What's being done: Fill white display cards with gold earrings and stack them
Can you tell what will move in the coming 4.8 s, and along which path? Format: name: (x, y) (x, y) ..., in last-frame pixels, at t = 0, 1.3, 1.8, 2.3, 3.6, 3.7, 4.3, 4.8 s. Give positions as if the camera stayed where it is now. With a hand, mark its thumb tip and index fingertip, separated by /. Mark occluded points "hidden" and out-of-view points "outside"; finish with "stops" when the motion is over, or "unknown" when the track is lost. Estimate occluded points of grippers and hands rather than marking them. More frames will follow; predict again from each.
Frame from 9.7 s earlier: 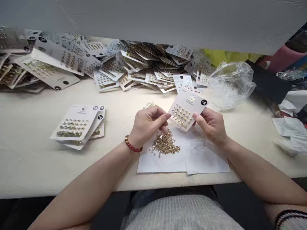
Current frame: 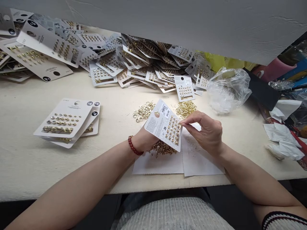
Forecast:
white earring display card: (165, 125) (163, 126) (160, 116) (183, 125) (181, 118) (182, 124) (182, 129) (179, 134)
small white price sticker: (166, 111) (164, 112) (163, 103) hidden (191, 110) (187, 113) (185, 118) (182, 117)
left hand: (173, 118)/(170, 122) (174, 121)/(171, 125) (179, 120)/(174, 125) (169, 123)/(167, 126) (176, 117)/(171, 103) (177, 118)/(179, 112) (181, 123)/(187, 123) (179, 122)/(178, 122)
right hand: (184, 124)/(184, 124) (185, 124)/(184, 126) (192, 121)/(187, 120) (183, 139)/(183, 130) (191, 116)/(188, 123) (190, 118)/(187, 124) (188, 121)/(188, 131) (183, 124)/(185, 132)

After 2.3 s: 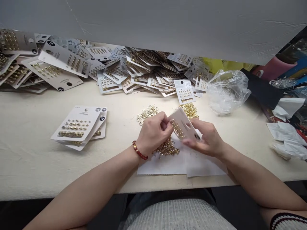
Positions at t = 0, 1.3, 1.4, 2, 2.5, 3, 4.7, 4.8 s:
white earring display card: (184, 126) (181, 120) (182, 125) (182, 130) (180, 135) (180, 137) (190, 119) (188, 121)
small white price sticker: hidden (190, 112) (186, 115) (184, 119) (182, 118) (182, 120) hidden hidden
left hand: (170, 125)/(169, 128) (176, 119)/(171, 106) (177, 120)/(178, 114) (181, 125)/(187, 125) (179, 123)/(178, 124) (180, 123)/(180, 125) unknown
right hand: (183, 139)/(183, 131) (190, 118)/(188, 125) (189, 120)/(187, 126) (188, 123)/(188, 132) (184, 125)/(185, 133) (183, 127)/(184, 134) (199, 113)/(196, 118) (197, 115)/(194, 120)

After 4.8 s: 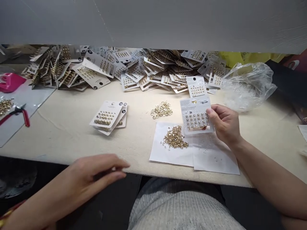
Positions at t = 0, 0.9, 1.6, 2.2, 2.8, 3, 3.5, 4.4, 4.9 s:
white earring display card: (197, 116) (116, 107) stops
white earring display card: hidden hidden hidden (163, 66) (198, 94) (199, 99) (200, 101) (215, 96) (203, 102)
right hand: (206, 110)/(203, 115) (201, 115)/(197, 119) (203, 114)/(199, 118) (203, 113)/(198, 117) (203, 111)/(200, 114) (208, 108)/(207, 117) (209, 106)/(204, 105) (224, 95)/(219, 103) (206, 106)/(205, 108)

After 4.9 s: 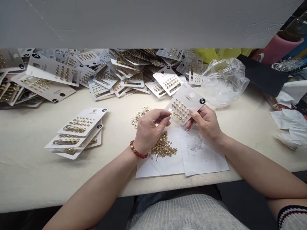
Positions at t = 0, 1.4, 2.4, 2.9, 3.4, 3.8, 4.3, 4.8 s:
white earring display card: (185, 104) (155, 108) (153, 107) (153, 107) (154, 107) (160, 111) (163, 112) (169, 115)
left hand: (170, 117)/(172, 116) (169, 118)/(170, 116) (169, 120)/(166, 116) (170, 119)/(166, 117) (170, 120)/(167, 120) (174, 123)/(173, 120) (176, 123)/(175, 121) (177, 126)/(175, 125)
right hand: (189, 109)/(189, 110) (187, 117)/(184, 119) (170, 134)/(174, 137) (172, 135)/(175, 137) (172, 132)/(175, 135) (179, 119)/(180, 121) (176, 121)/(178, 122) (176, 122)/(177, 122)

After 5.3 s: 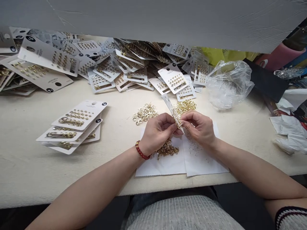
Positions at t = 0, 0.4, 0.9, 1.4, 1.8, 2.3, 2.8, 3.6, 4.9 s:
white earring display card: (173, 113) (171, 113) (169, 113) (172, 113) (172, 115) (170, 112) (159, 106) (161, 108) (170, 113)
left hand: (183, 126)/(178, 126) (182, 125)/(180, 124) (181, 124)/(180, 120) (181, 125)/(183, 123) (180, 125)/(181, 124) (182, 125)/(179, 119) (176, 119)/(173, 118) (178, 122)/(176, 121) (178, 125)/(180, 122)
right hand: (180, 122)/(180, 123) (182, 121)/(180, 122) (183, 122)/(184, 122) (184, 122)/(185, 124) (184, 123)/(184, 125) (186, 120)/(187, 118) (190, 127)/(192, 132) (194, 123)/(191, 129) (186, 125)/(188, 121)

